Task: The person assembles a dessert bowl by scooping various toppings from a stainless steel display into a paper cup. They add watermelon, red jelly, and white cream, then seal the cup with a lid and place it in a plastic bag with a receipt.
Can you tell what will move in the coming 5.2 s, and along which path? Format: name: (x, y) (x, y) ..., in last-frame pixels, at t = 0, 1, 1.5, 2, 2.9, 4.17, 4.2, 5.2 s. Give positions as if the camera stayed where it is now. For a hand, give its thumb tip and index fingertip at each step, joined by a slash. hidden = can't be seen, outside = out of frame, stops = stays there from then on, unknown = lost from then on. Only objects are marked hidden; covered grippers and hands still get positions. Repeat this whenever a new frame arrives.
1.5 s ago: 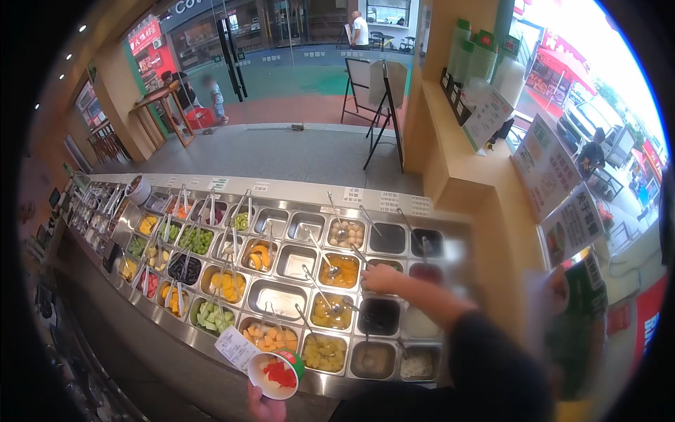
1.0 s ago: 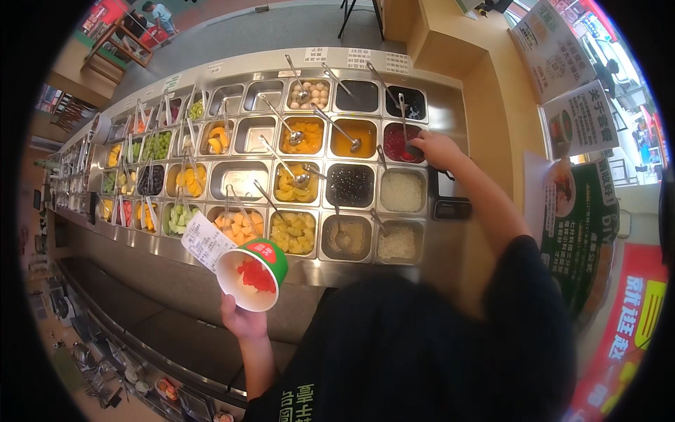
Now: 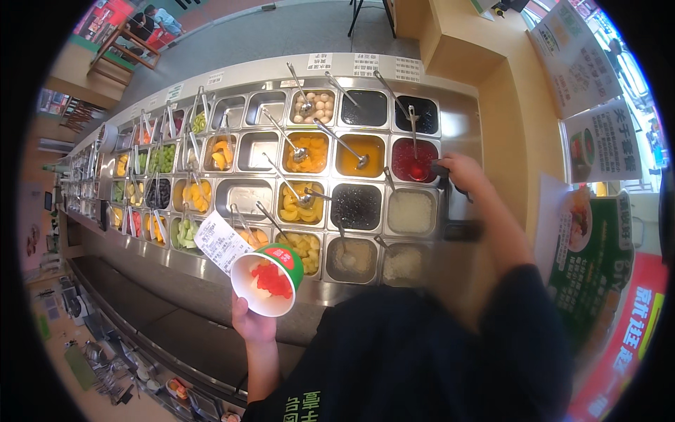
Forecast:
green paper cup: (266, 281) (259, 279) (297, 290) (248, 298) (160, 357) (98, 319) (97, 319) (79, 307)
white printed receipt: (221, 242) (214, 245) (257, 259) (204, 271) (141, 354) (97, 329) (97, 329) (81, 317)
dark cleaning cloth: (441, 173) (470, 215) (471, 291) (424, 354) (144, 329) (87, 280) (86, 283) (78, 307)
left hand: (239, 301)/(244, 266) (234, 303)/(242, 267) (268, 310)/(278, 278) (225, 328)/(217, 303) (156, 371)/(158, 360) (98, 329)/(101, 326) (97, 328)/(101, 325) (79, 314)/(83, 315)
right hand: (451, 170)/(440, 165) (446, 198)/(440, 184) (434, 253)/(433, 234) (404, 295)/(402, 278) (169, 297)/(169, 288) (98, 268)/(97, 263) (97, 271)/(95, 265) (100, 275)/(100, 274)

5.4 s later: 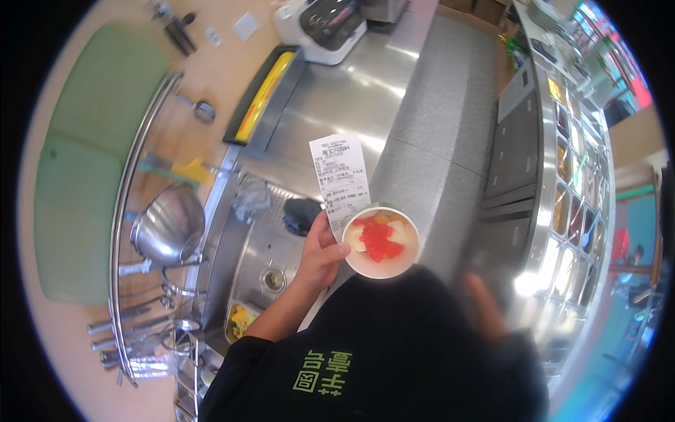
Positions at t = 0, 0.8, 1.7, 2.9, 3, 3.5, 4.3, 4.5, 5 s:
green paper cup: (380, 242) (517, 144) (549, 142) (581, 148) (581, 148) (588, 157) (587, 165) (587, 168) (590, 173)
white printed receipt: (340, 178) (513, 95) (561, 119) (587, 137) (587, 137) (590, 146) (594, 156) (594, 159) (597, 164)
blue plastic spatula: hidden (592, 229) (592, 229) (589, 231) (588, 232) (593, 231) (588, 250) (586, 254) (572, 259)
left hand: (349, 248)/(345, 202) (507, 126)/(501, 110) (544, 119)/(548, 122) (583, 137)/(579, 142) (583, 134)/(579, 139) (588, 143)/(583, 146) (591, 150)/(585, 156) (592, 154)/(585, 158) (595, 159)/(588, 164)
right hand: (457, 283)/(460, 279) (475, 279)/(476, 277) (458, 278)/(461, 280) (584, 220)/(585, 222) (585, 219)/(587, 221) (595, 224)/(597, 226) (588, 263)/(586, 266) (586, 271)/(584, 274) (566, 274)/(561, 276)

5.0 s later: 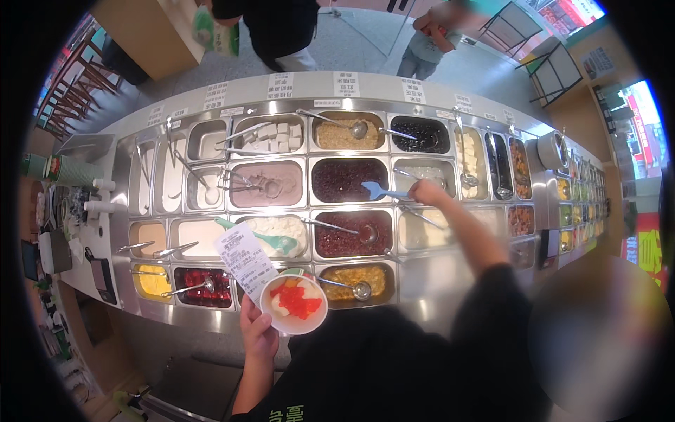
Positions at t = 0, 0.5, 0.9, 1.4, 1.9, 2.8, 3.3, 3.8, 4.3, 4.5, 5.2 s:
green paper cup: (293, 303) (295, 300) (310, 237) (352, 186) (350, 182) (349, 187) (346, 186) (340, 193) (336, 192) (340, 188) (347, 223)
white printed receipt: (246, 260) (248, 257) (271, 211) (313, 167) (309, 162) (310, 164) (307, 164) (301, 171) (296, 170) (300, 170) (305, 182)
blue plastic spatula: (389, 192) (390, 198) (393, 189) (383, 191) (388, 194) (389, 205) (390, 205) (386, 202) (379, 198) (380, 197) (399, 181)
left hand: (268, 317)/(259, 280) (268, 313)/(262, 277) (288, 244)/(282, 229) (332, 192)/(326, 182) (328, 191)/(322, 178) (331, 192)/(321, 180) (325, 194)/(320, 181) (320, 202)/(314, 186) (316, 201)/(309, 187) (320, 198)/(313, 185) (319, 232)/(311, 198)
right hand: (410, 196)/(411, 197) (409, 205)/(408, 212) (414, 200)/(411, 205) (424, 216)/(424, 205) (430, 218)/(430, 206) (433, 220)/(431, 208) (433, 219)/(433, 206) (426, 219)/(429, 207) (423, 212)/(423, 204) (426, 213)/(425, 203) (433, 191)/(432, 186)

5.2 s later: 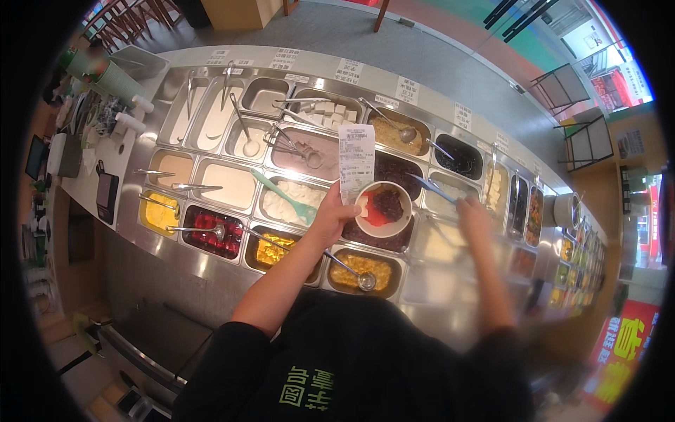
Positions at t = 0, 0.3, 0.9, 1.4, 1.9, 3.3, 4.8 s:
green paper cup: (383, 209) (367, 225) (338, 230) (336, 255) (416, 305) (563, 321) (530, 311)
white printed receipt: (356, 160) (338, 169) (307, 171) (311, 191) (437, 259) (573, 300) (529, 299)
blue plastic spatula: (435, 189) (408, 181) (375, 166) (381, 171) (381, 171) hidden hidden
left hand: (357, 209)/(355, 178) (338, 228)/(339, 187) (305, 233)/(312, 194) (304, 257)/(314, 213) (405, 301)/(418, 276) (567, 317)/(564, 306) (532, 315)/(517, 307)
right hand: (461, 207)/(460, 203) (412, 179)/(416, 177) (389, 195)/(396, 197) (384, 301)/(383, 293) (406, 330)/(411, 319) (555, 323)/(557, 320) (569, 302)/(571, 301)

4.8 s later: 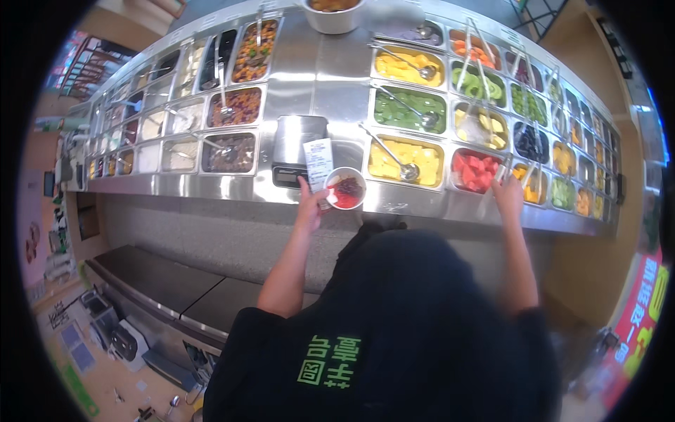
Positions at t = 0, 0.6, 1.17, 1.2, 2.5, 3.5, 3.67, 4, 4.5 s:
green paper cup: (345, 189) (336, 192) (373, 188) (378, 188) (442, 171) (431, 174) (438, 174) (441, 171) (420, 173)
white printed receipt: (319, 164) (315, 165) (354, 148) (359, 148) (423, 136) (403, 141) (412, 139) (421, 138) (393, 136)
serving tongs: (510, 174) (513, 183) (496, 172) (493, 170) (537, 189) (515, 171) (512, 179) (525, 172) (491, 168)
red watermelon chunk: hidden hidden hidden hidden (435, 181) (422, 181) (429, 180) (430, 176) (411, 180)
red watermelon chunk: hidden hidden hidden hidden hidden (490, 161) (477, 170) (447, 180) (430, 180)
left hand: (326, 192)/(302, 179) (317, 191)/(303, 178) (361, 194)/(346, 164) (366, 194)/(351, 163) (425, 167)/(417, 149) (414, 176)/(400, 153) (421, 174)/(409, 151) (423, 166)/(418, 150) (402, 175)/(392, 153)
right hand: (493, 181)/(508, 180) (511, 181)/(527, 184) (490, 179)/(498, 165) (486, 179)/(493, 163) (533, 196)/(543, 185) (522, 177)/(522, 173) (512, 186)/(517, 171) (533, 186)/(539, 171) (494, 162)/(510, 157)

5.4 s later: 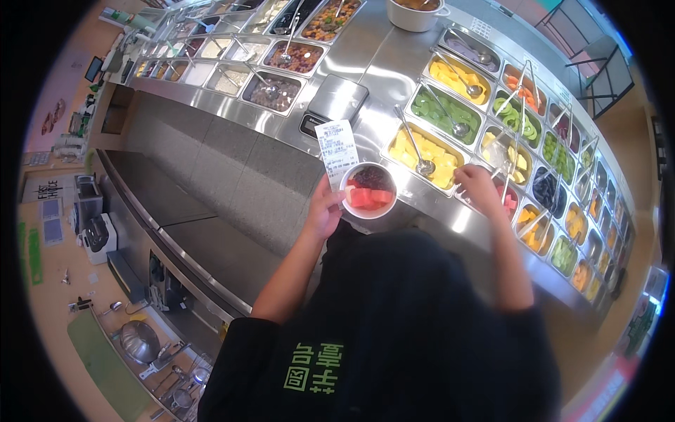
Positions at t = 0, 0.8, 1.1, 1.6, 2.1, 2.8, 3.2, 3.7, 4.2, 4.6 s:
green paper cup: (368, 191) (322, 131) (347, 102) (347, 102) (347, 102) (343, 103) (281, 104) (193, 122) (154, 128) (135, 120)
white printed receipt: (337, 151) (288, 132) (250, 160) (249, 148) (245, 151) (235, 152) (219, 138) (179, 137) (156, 133) (134, 128)
red watermelon chunk: (360, 197) (315, 137) (339, 104) (341, 103) (341, 103) (337, 104) (278, 105) (193, 126) (155, 135) (136, 126)
red watermelon chunk: (380, 197) (328, 142) (348, 112) (349, 111) (349, 111) (345, 112) (288, 113) (198, 130) (158, 133) (138, 122)
left hand: (343, 194)/(343, 167) (285, 146)/(293, 141) (251, 171)/(255, 166) (247, 162)/(252, 157) (242, 165)/(248, 160) (236, 168)/(241, 161) (221, 153)/(228, 144) (181, 150)/(186, 143) (157, 142)/(162, 136) (136, 134)/(140, 129)
right hand: (457, 172)/(461, 179) (351, 129)/(357, 133) (369, 104)/(373, 111) (388, 147)/(383, 156) (376, 127)/(377, 129) (366, 105)/(368, 110) (308, 96)/(312, 100) (208, 110)/(213, 113) (163, 117)/(167, 118) (142, 109)/(144, 110)

